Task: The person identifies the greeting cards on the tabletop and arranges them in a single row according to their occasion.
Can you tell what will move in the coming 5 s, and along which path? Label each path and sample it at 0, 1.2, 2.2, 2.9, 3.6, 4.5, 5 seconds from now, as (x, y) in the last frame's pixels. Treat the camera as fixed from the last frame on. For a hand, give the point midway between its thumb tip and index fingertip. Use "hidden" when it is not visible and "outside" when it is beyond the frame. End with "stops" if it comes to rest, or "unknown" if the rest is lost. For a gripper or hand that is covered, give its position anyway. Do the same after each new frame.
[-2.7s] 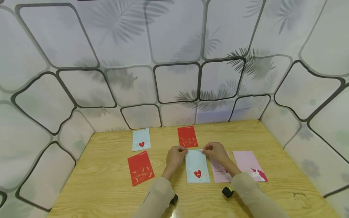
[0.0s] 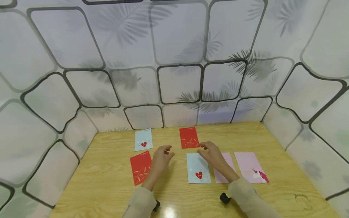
light blue card with red heart: (143, 139) (143, 139) (143, 139) (143, 139) (144, 139) (149, 133) (155, 133)
left hand: (173, 150) (137, 142) (133, 139) (136, 147) (136, 144) (140, 136) (147, 136)
right hand: (198, 148) (172, 141) (158, 137) (152, 144) (152, 141) (157, 134) (163, 133)

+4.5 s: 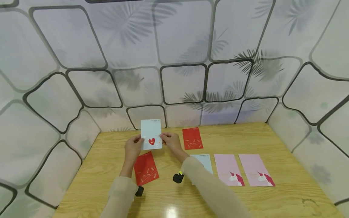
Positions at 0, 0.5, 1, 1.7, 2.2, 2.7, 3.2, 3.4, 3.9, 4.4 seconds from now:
light blue card with red heart: (152, 134) (158, 134) (162, 137) (163, 146) (165, 153) (174, 158) (176, 164) (177, 166) stops
left hand: (142, 137) (149, 137) (152, 137) (151, 133) (155, 138) (163, 143) (167, 149) (168, 150) (168, 153) (169, 154)
right hand: (160, 135) (166, 134) (171, 139) (172, 148) (176, 141) (182, 141) (184, 148) (185, 150) (185, 153) (185, 154)

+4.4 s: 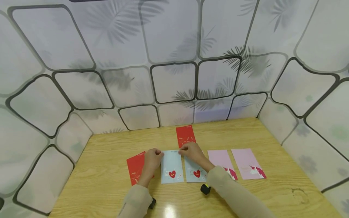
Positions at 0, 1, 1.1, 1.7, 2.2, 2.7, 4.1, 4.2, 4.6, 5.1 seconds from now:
left hand: (163, 153) (163, 156) (163, 156) (164, 155) (163, 155) (164, 155) (127, 155) (125, 156) (124, 158) (128, 160)
right hand: (179, 152) (180, 154) (180, 155) (181, 158) (182, 158) (180, 158) (158, 149) (156, 149) (150, 150) (145, 155)

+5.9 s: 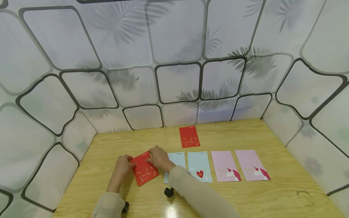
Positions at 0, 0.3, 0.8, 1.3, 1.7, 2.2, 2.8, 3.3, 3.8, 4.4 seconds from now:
red card with gold pattern: (145, 168) (145, 167) (143, 160) (147, 160) (147, 166) (149, 167) (151, 167) stops
left hand: (134, 162) (133, 161) (134, 147) (140, 143) (141, 148) (143, 151) (143, 152) (144, 154) stops
right hand: (148, 156) (147, 154) (148, 144) (154, 144) (155, 150) (157, 153) (157, 153) (159, 154) stops

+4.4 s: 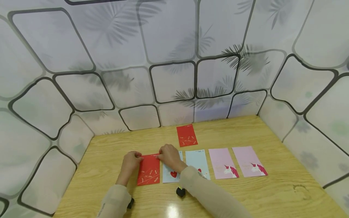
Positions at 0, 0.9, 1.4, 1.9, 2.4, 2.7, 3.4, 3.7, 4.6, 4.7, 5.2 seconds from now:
left hand: (141, 157) (141, 147) (149, 141) (160, 138) (168, 137) (172, 137) (178, 138) (179, 140) stops
right hand: (158, 155) (166, 144) (179, 137) (189, 133) (196, 130) (197, 130) (196, 131) (195, 131) (192, 132) (192, 132) (190, 125)

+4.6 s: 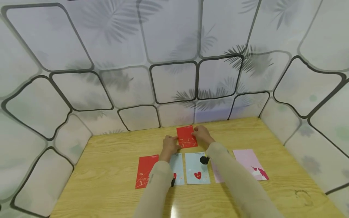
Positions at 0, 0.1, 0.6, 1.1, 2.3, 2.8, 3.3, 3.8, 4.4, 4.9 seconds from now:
red card with gold pattern: (187, 137) (187, 137) (187, 135) (186, 134) (177, 133) (172, 138) (163, 144) (152, 149) (143, 156) (133, 163)
left hand: (180, 142) (180, 142) (180, 142) (178, 138) (167, 118) (162, 122) (154, 126) (145, 131) (136, 137) (127, 144)
right hand: (193, 134) (192, 134) (190, 126) (191, 122) (186, 119) (181, 123) (174, 127) (164, 133) (155, 139) (144, 146)

